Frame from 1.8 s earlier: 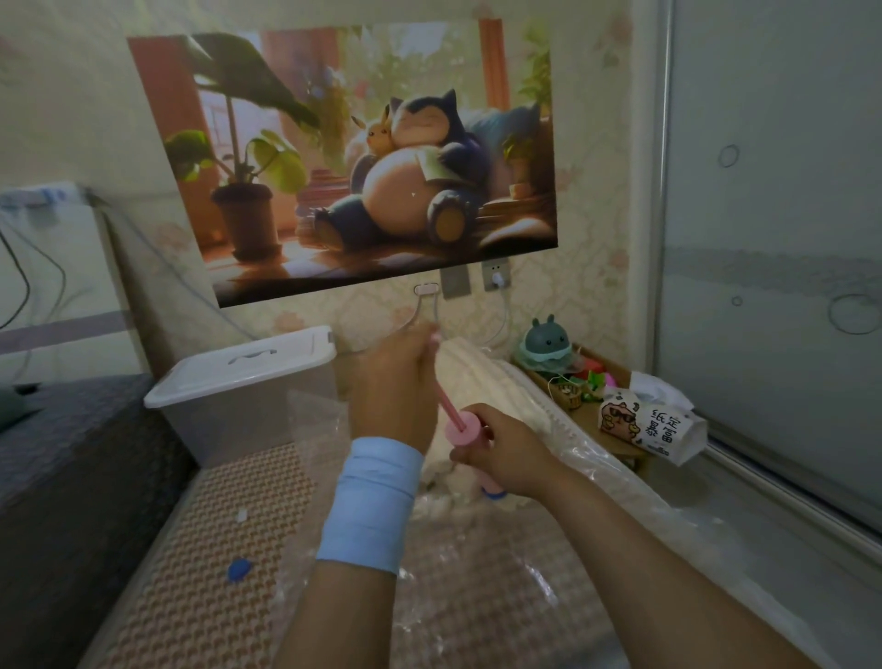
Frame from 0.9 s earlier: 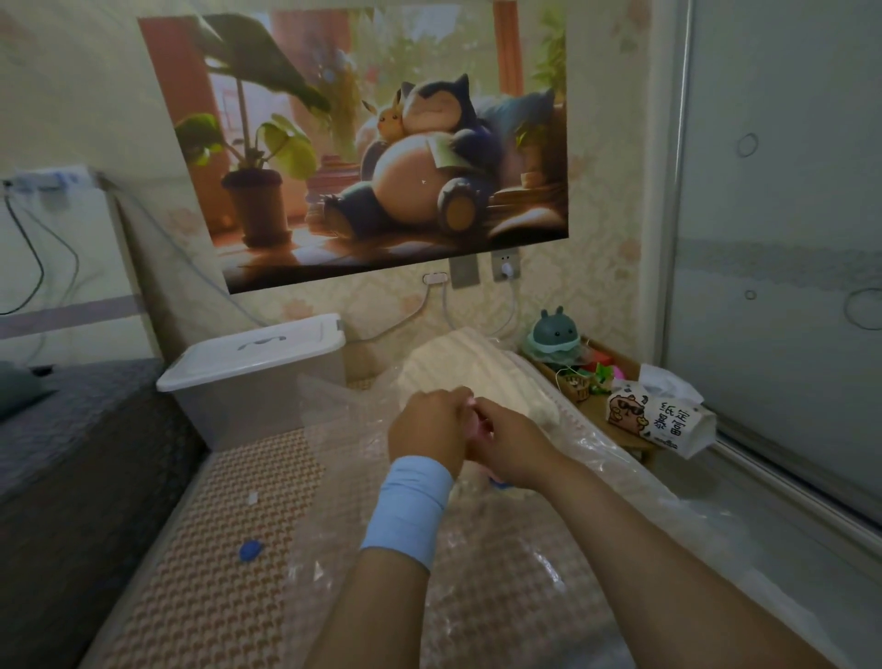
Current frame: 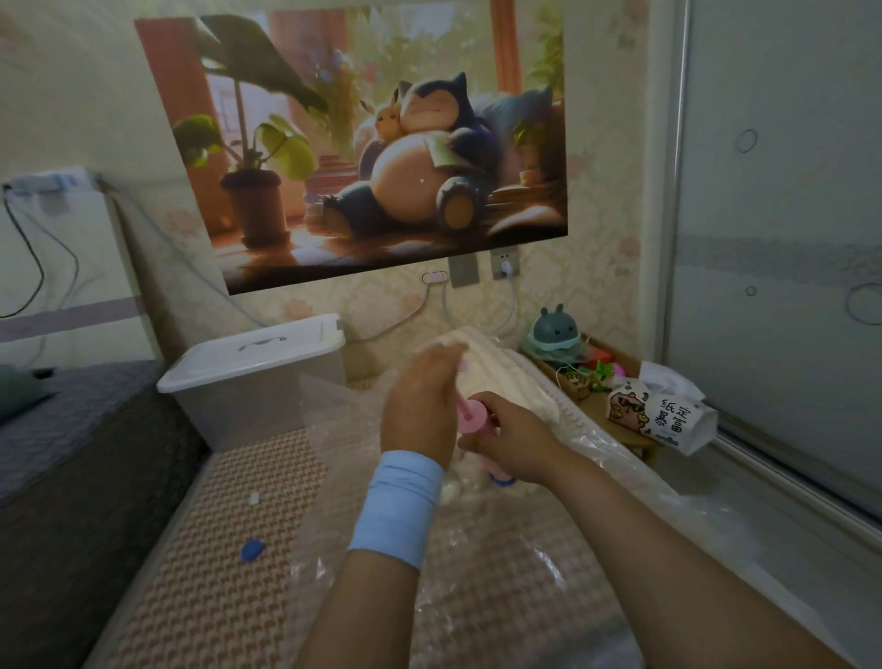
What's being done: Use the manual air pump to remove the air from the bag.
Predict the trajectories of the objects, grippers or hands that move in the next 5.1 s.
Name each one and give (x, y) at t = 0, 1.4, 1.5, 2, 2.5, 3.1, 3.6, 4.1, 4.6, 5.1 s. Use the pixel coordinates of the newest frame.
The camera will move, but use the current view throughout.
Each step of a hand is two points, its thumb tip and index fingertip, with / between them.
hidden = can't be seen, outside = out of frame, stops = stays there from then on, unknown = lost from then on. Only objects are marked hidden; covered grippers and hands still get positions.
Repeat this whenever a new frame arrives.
pink manual air pump: (473, 417) (478, 412) (478, 412) (485, 411) (496, 414) (509, 418) stops
left hand: (442, 376)/(461, 347) (425, 331)/(442, 306) (418, 314)/(429, 292) (430, 316)/(444, 288) (469, 420)/(472, 369) (518, 435)/(516, 406) (525, 442)/(512, 402) (536, 444)/(516, 400) (529, 443)/(516, 405) (527, 441)/(512, 404)
right hand: (456, 440)/(462, 413) (462, 435)/(468, 410) (462, 437)/(468, 411) (471, 437)/(475, 411) (479, 428)/(480, 399) (501, 409)/(496, 384) (508, 327)/(492, 295) (526, 336)/(504, 311) (521, 343)/(499, 317) (518, 355)/(494, 326)

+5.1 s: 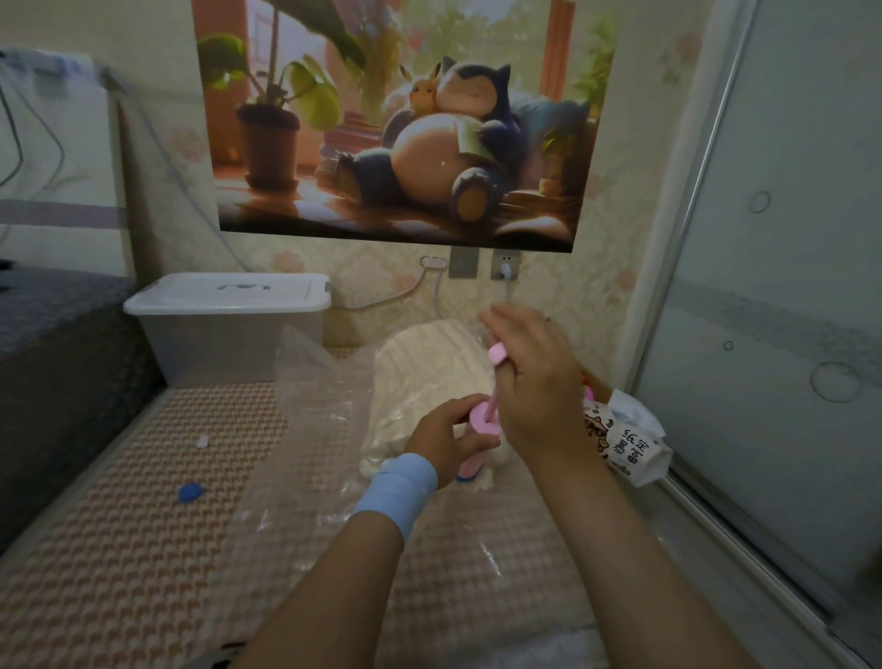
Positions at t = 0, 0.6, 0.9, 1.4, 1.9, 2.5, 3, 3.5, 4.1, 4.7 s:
right hand: (509, 351)/(491, 318) (488, 415)/(473, 381) (515, 325)/(499, 298) (499, 340)/(485, 319) (486, 363)/(472, 341) (501, 338)/(489, 316) (504, 342)/(489, 326) (503, 341)/(487, 323) (517, 321)/(504, 293) (516, 347)/(502, 317)

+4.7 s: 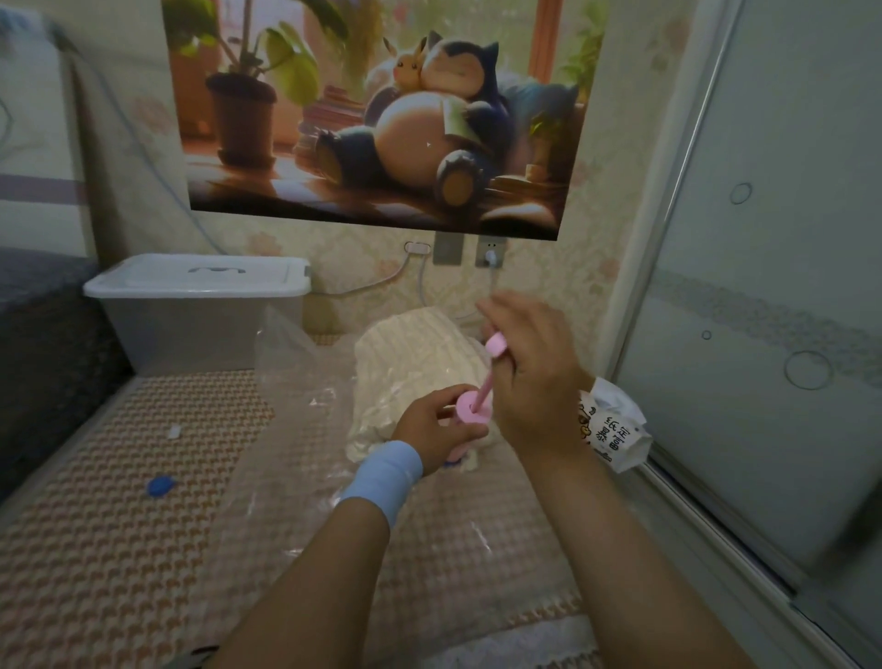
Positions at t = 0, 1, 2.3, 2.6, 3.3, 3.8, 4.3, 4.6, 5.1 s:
pink manual air pump: (474, 408) (472, 407) (460, 406) (466, 406) (469, 408) (475, 408) (466, 409) (465, 398) (441, 398)
left hand: (486, 428)/(479, 388) (484, 426)/(477, 386) (467, 427)/(475, 403) (477, 426)/(473, 389) (481, 425)/(475, 389) (484, 425)/(479, 387) (428, 399)/(455, 361) (480, 405)/(482, 390) (437, 276)/(440, 276)
right hand: (507, 333)/(493, 301) (496, 306)/(488, 277) (474, 390)/(453, 358) (494, 326)/(478, 297) (495, 343)/(477, 309) (503, 321)/(486, 294) (445, 426)/(482, 341) (444, 417)/(446, 387) (411, 421)/(429, 402)

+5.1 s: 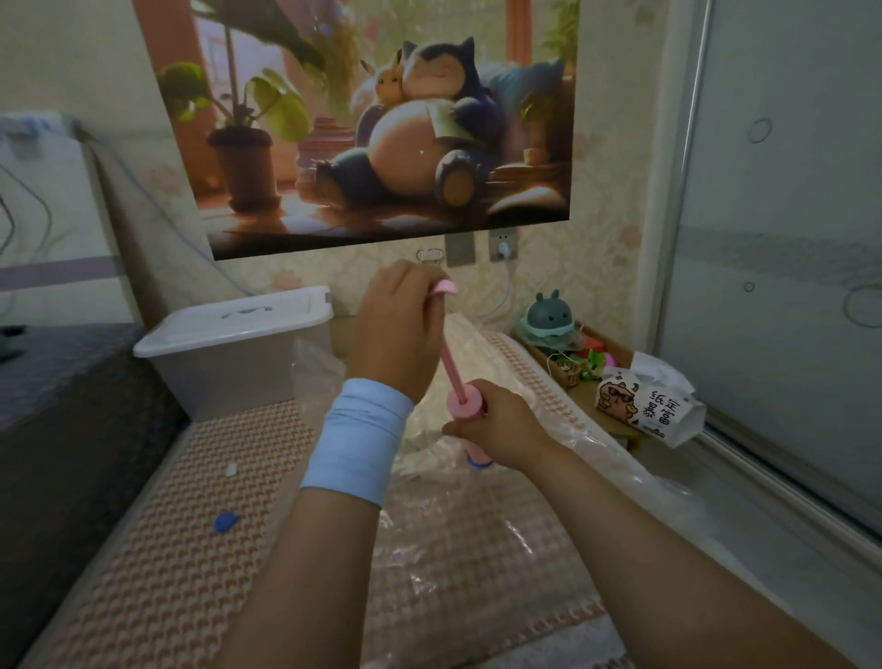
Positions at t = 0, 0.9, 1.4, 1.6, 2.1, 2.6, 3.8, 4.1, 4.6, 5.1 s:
pink manual air pump: (464, 403) (440, 407) (444, 401) (439, 405) (436, 412) (433, 412) (434, 414) (434, 408) stops
left hand: (436, 285)/(440, 283) (436, 387)/(439, 395) (436, 357)/(443, 363) (431, 372)/(440, 375) (429, 388)/(440, 390) (431, 388)/(439, 390) (433, 390)/(435, 399) (364, 298)/(373, 291) (386, 305)/(392, 304) (414, 341)/(414, 346)
right hand: (442, 429)/(457, 407) (422, 429)/(430, 410) (424, 424)/(445, 404) (419, 431)/(439, 404) (420, 440)/(442, 409) (413, 430)/(439, 413) (415, 432)/(440, 415) (419, 430)/(439, 407) stops

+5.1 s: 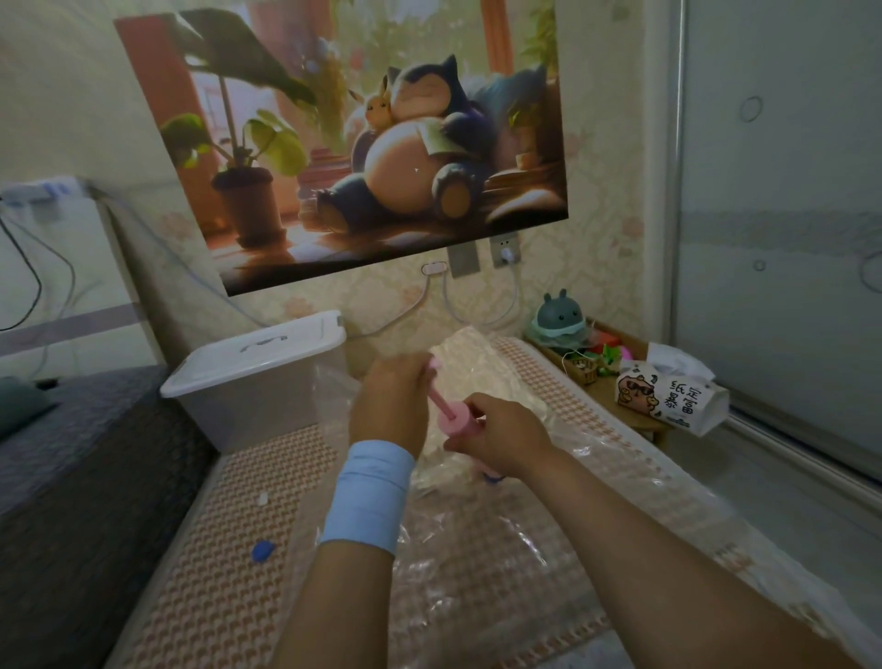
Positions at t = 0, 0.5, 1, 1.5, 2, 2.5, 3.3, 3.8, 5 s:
left hand: (427, 359)/(428, 363) (443, 381)/(447, 387) (440, 403)/(446, 401) (414, 388)/(434, 348) (392, 349)/(408, 321) (394, 323)/(408, 301) (441, 405)/(456, 387) (419, 356)/(434, 337) (432, 377)/(443, 358)

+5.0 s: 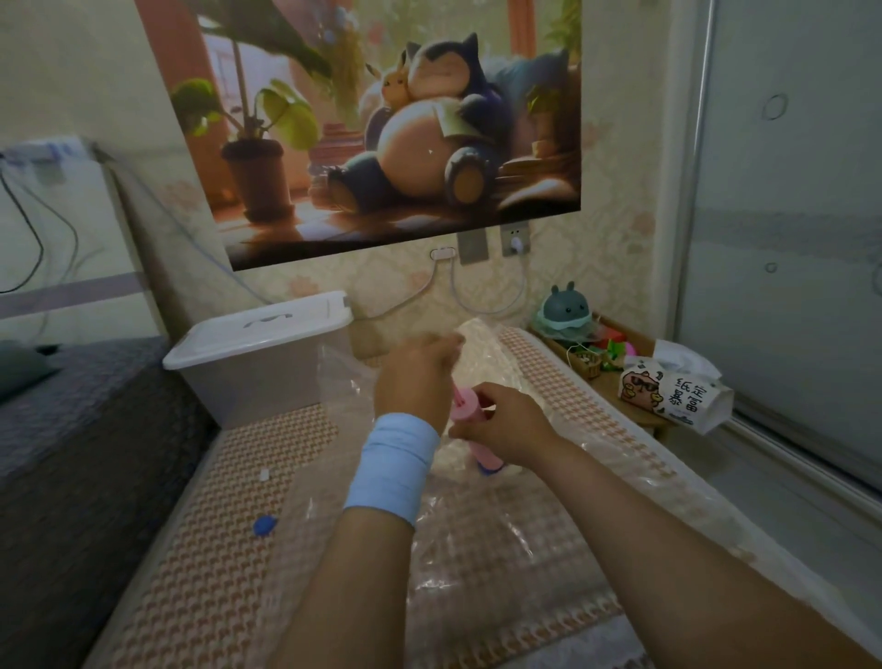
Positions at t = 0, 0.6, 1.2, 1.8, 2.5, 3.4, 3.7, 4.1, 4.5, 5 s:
left hand: (448, 359)/(459, 340) (446, 337)/(453, 329) (446, 344)/(456, 332) (450, 346)/(456, 338) (464, 385)/(471, 377) (430, 287)/(435, 282) (457, 368)/(464, 363) (431, 275)/(436, 264) (473, 386)/(480, 374) (497, 420)/(488, 381)
right hand: (447, 430)/(461, 407) (447, 432)/(461, 408) (448, 430)/(460, 406) (446, 431)/(461, 409) (448, 424)/(463, 415) (448, 433)/(459, 407) (445, 427)/(460, 412) (448, 431)/(459, 406) (447, 428)/(461, 410) (481, 418)/(478, 384)

